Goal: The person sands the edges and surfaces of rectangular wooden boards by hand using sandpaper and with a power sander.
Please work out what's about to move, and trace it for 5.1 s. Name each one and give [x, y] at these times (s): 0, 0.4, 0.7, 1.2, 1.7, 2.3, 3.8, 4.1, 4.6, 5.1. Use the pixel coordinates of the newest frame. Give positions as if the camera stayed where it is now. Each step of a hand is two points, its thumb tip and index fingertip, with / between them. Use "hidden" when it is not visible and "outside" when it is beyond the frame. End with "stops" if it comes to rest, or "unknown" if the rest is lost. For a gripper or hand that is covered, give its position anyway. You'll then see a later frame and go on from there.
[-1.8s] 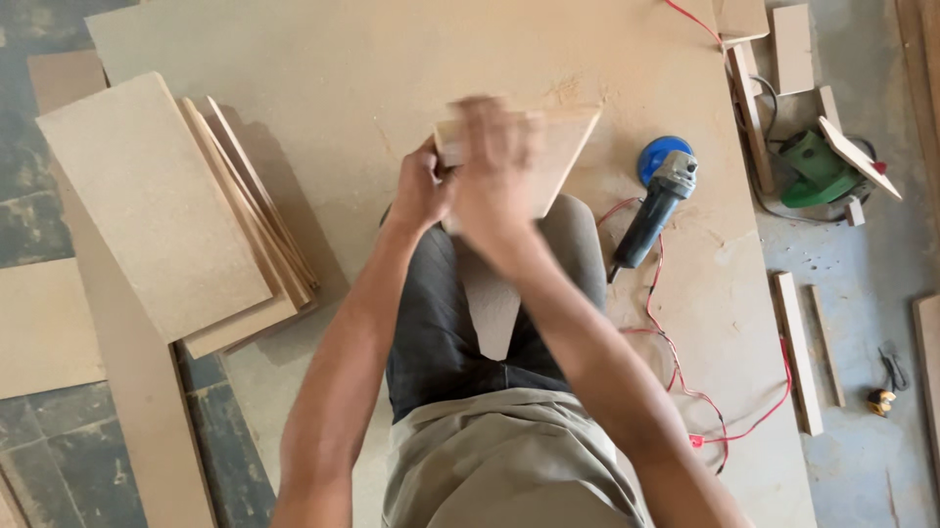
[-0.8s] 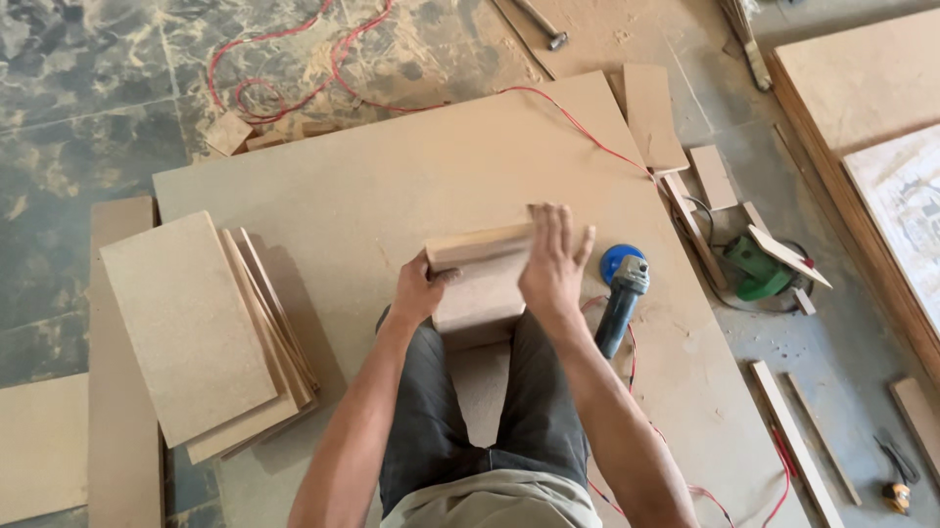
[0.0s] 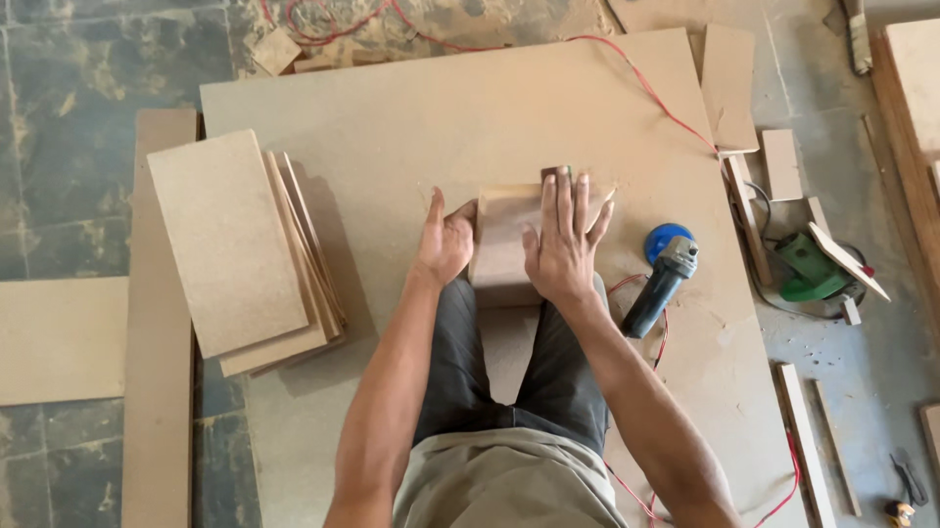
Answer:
dark folded sandpaper piece: [555, 177] [571, 176] [533, 178] [513, 177] [585, 183] [555, 181] [621, 184] [536, 183] [542, 167] [609, 170]
left hand: [441, 188]/[498, 197] [482, 233]/[474, 187] [462, 219]/[456, 186] [435, 206]/[461, 185] [436, 203]/[480, 191] [433, 206]/[474, 197] [438, 203]/[474, 195] [442, 203]/[475, 193] [449, 195]/[476, 188] [450, 193]/[473, 187]
right hand: [516, 230]/[536, 181] [558, 227]/[568, 171] [534, 239]/[530, 177] [496, 233]/[514, 186] [530, 221]/[565, 183] [513, 226]/[540, 185] [607, 230]/[608, 181] [568, 231]/[567, 184] [572, 217]/[572, 166] [542, 200]/[592, 171]

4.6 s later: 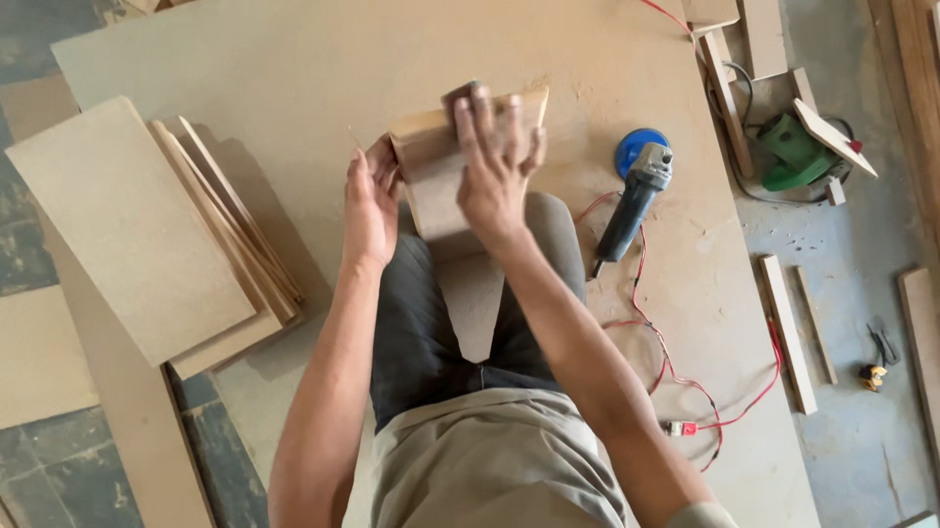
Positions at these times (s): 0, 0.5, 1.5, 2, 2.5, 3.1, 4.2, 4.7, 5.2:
dark folded sandpaper piece: [463, 101] [539, 94] [472, 107] [520, 91] [542, 101] [532, 98] [479, 95] [402, 118] [423, 117]
left hand: [357, 158]/[393, 140] [356, 156]/[389, 139] [355, 152]/[390, 137] [357, 152]/[390, 138] [355, 156]/[391, 142] [357, 152]/[391, 139] [334, 154]/[392, 136] [344, 158]/[400, 139] [349, 164]/[396, 145]
right hand: [510, 155]/[495, 96] [468, 144]/[518, 99] [449, 157]/[499, 107] [466, 140]/[519, 92] [466, 146]/[527, 106] [474, 141]/[530, 100] [433, 163]/[451, 108] [400, 182]/[412, 118] [445, 156]/[422, 108]

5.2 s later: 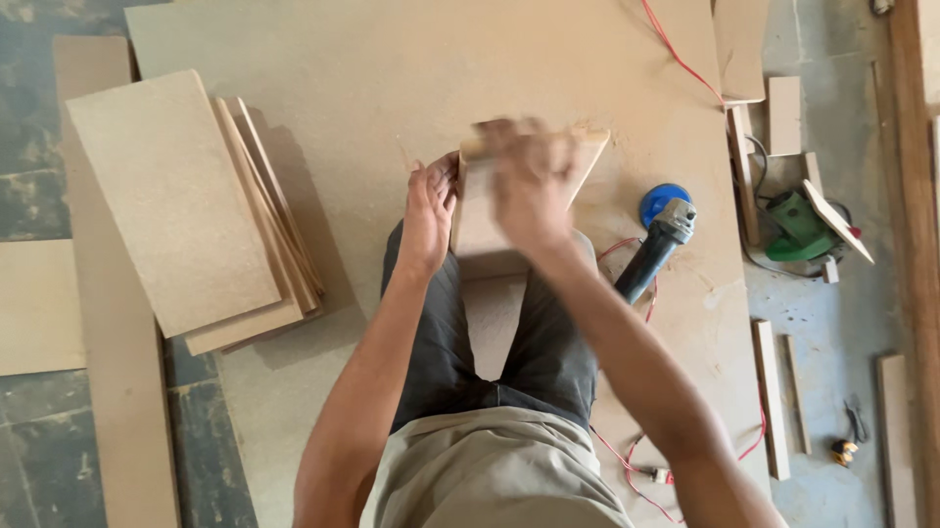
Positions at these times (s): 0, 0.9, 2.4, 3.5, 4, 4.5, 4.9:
rectangular wooden board: [517, 195] [513, 192] [521, 201] [560, 148] [515, 154] [515, 161] [499, 159]
dark folded sandpaper piece: [496, 132] [545, 121] [648, 148] [749, 256] [708, 242] [617, 164] [543, 105]
left hand: [416, 162]/[457, 152] [416, 166]/[458, 153] [417, 174]/[456, 164] [541, 154]/[544, 132] [482, 151]/[485, 133] [480, 163]/[480, 137] [405, 151]/[408, 163]
right hand: [508, 171]/[498, 123] [506, 187]/[527, 129] [636, 187]/[638, 131] [738, 269]/[762, 238] [703, 256]/[700, 239] [622, 179]/[621, 159] [552, 134]/[544, 100]

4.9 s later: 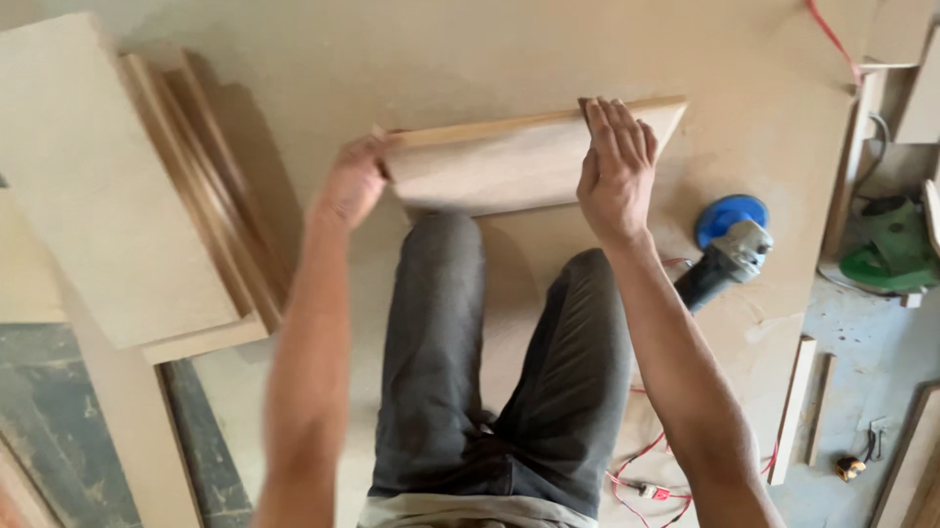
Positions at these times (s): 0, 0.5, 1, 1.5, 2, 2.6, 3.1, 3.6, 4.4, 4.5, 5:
rectangular wooden board: [521, 161] [527, 158] [522, 150] [538, 153] [537, 161] [531, 155] [543, 165] [531, 169] [529, 169] [530, 168] [545, 167]
dark folded sandpaper piece: [590, 110] [490, 120] [476, 111] [465, 109] [384, 125] [443, 116] [389, 140] [402, 141] [626, 109] [591, 116] [534, 120]
left hand: [398, 144]/[402, 154] [416, 180]/[410, 172] [413, 178]/[405, 174] [417, 175]/[413, 171] [416, 169]/[414, 158] [418, 171]/[411, 166] [418, 170]/[413, 169] [414, 177]/[409, 168] [418, 178]/[408, 157] [423, 171]/[415, 150] [425, 166]/[429, 134]
right hand: [596, 151]/[592, 105] [455, 178]/[465, 115] [433, 172]/[447, 112] [428, 173]/[447, 110] [396, 186]/[397, 128] [424, 181]/[425, 121] [387, 190]/[396, 131] [411, 192]/[422, 138] [590, 154]/[613, 100] [554, 171]/[574, 114] [535, 184]/[539, 119]

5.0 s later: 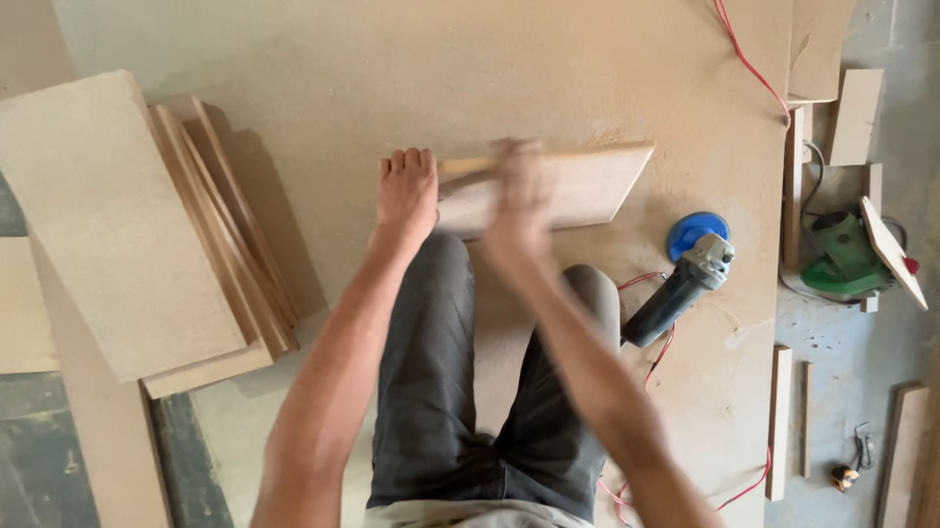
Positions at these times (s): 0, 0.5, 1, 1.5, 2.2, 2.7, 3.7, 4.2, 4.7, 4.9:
rectangular wooden board: [526, 191] [524, 184] [513, 180] [524, 199] [524, 202] [521, 199] [519, 182] [516, 185] [514, 202] [512, 203]
dark folded sandpaper piece: [514, 150] [445, 153] [535, 132] [626, 138] [547, 165] [624, 151] [544, 136] [544, 139] [644, 153] [618, 163]
left hand: [418, 195]/[421, 166] [420, 186]/[421, 165] [416, 190]/[419, 164] [417, 206]/[420, 179] [426, 213]/[428, 188] [416, 208]/[422, 179] [416, 182]/[421, 153] [415, 187]/[421, 155] [414, 203]/[420, 174] [457, 192]/[461, 175]
right hand: [518, 205]/[519, 148] [481, 209]/[455, 153] [529, 199]/[513, 136] [596, 198]/[609, 132] [544, 215]/[549, 163] [590, 188]/[607, 145] [542, 195]/[552, 134] [558, 201]/[569, 130] [604, 206]/[629, 144] [589, 216]/[620, 152]

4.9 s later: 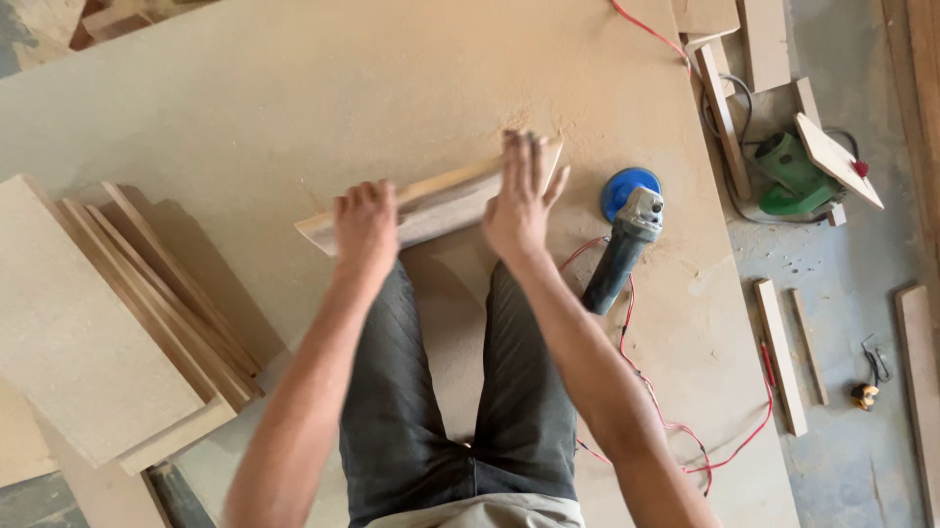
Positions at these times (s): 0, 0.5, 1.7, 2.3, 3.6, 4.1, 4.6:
rectangular wooden board: [436, 202] [436, 198] [432, 193] [429, 177] [435, 184] stops
dark folded sandpaper piece: [517, 139] [464, 156] [544, 119] [509, 110] [500, 123] [524, 123] [560, 110]
left hand: [379, 204]/[379, 187] [396, 207]/[411, 153] [389, 203]/[404, 164] [390, 182]/[400, 147] [384, 189]/[403, 152] [384, 191]/[407, 159] [390, 196]/[410, 164]
right hand: [507, 197]/[513, 129] [487, 214]/[477, 150] [526, 188]/[533, 120] [505, 176]/[488, 117] [492, 178]/[506, 120] [516, 179]/[528, 116] [537, 180]/[553, 116]

